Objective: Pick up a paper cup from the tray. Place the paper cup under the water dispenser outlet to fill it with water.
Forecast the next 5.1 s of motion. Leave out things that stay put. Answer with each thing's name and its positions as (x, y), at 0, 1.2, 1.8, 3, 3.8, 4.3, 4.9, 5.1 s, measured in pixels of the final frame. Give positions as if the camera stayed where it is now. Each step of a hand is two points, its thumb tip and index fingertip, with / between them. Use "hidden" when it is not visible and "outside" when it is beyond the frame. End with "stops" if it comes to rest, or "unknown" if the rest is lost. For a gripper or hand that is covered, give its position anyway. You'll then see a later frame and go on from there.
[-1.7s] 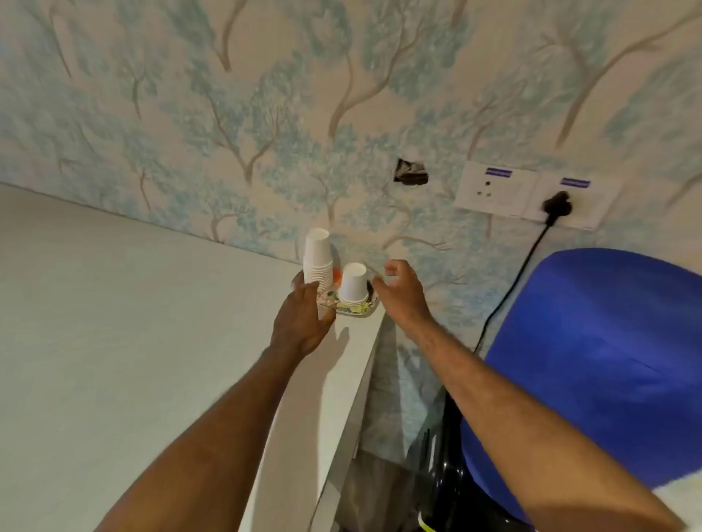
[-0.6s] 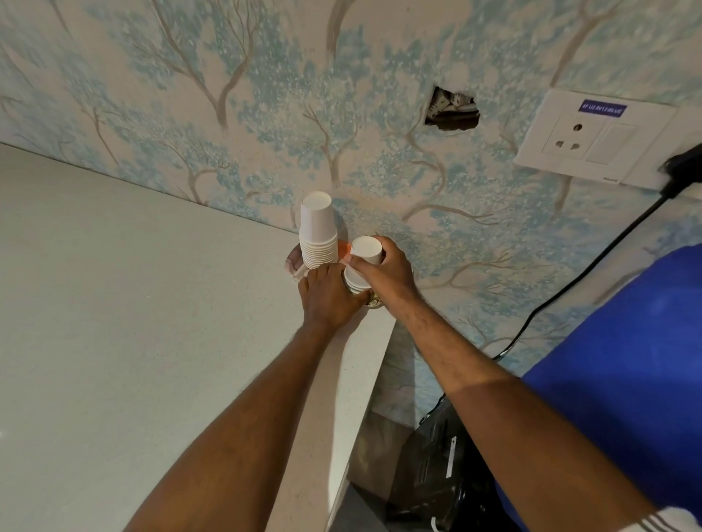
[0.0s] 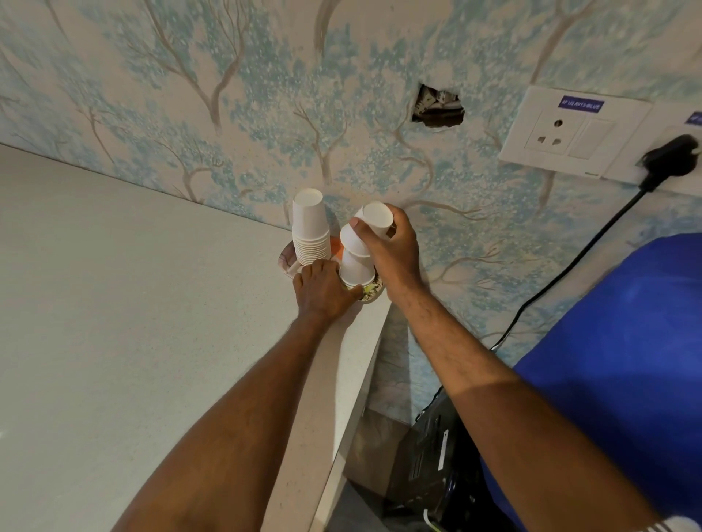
white paper cup: (369, 226) outside outside outside outside stops
left hand: (365, 289)/(337, 265) (450, 506)/(439, 458) (470, 525)/(442, 483) outside/(434, 492) stops
right hand: (355, 219)/(378, 207) outside outside outside outside outside stops

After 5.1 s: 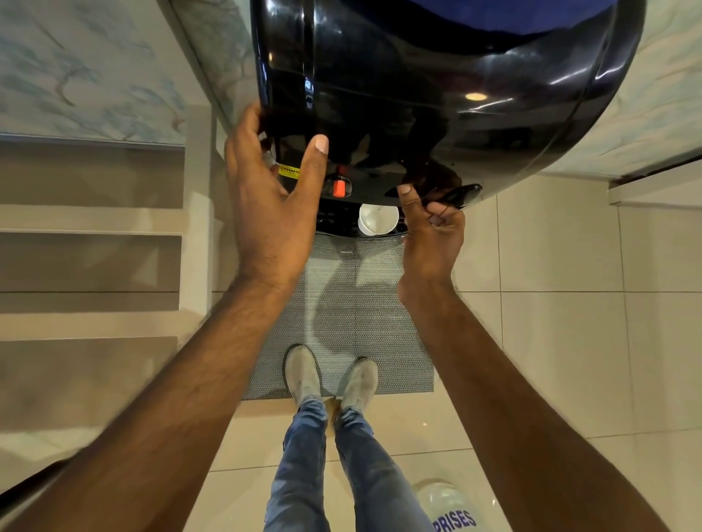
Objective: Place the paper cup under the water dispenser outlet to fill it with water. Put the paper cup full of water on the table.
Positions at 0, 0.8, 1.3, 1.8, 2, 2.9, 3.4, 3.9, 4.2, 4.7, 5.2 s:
white paper cup: (377, 220) (377, 220) (377, 220) (377, 220) (377, 220) (376, 220) (382, 227) (421, 262) (497, 276) hidden hidden
left hand: (317, 135)/(264, 108) (315, 136)/(265, 109) (315, 137)/(263, 110) (316, 134)/(260, 110) (315, 136)/(261, 111) (316, 139)/(262, 112) (311, 145)/(257, 115) (338, 187)/(284, 143) (360, 154)/(268, 56) unknown
right hand: (404, 191)/(431, 210) (405, 192)/(431, 209) (403, 192)/(430, 209) (403, 193)/(427, 209) (402, 195)/(427, 211) (355, 234)/(391, 213) (364, 239)/(395, 218) (395, 281)/(440, 246) (444, 307)/(529, 242) unknown

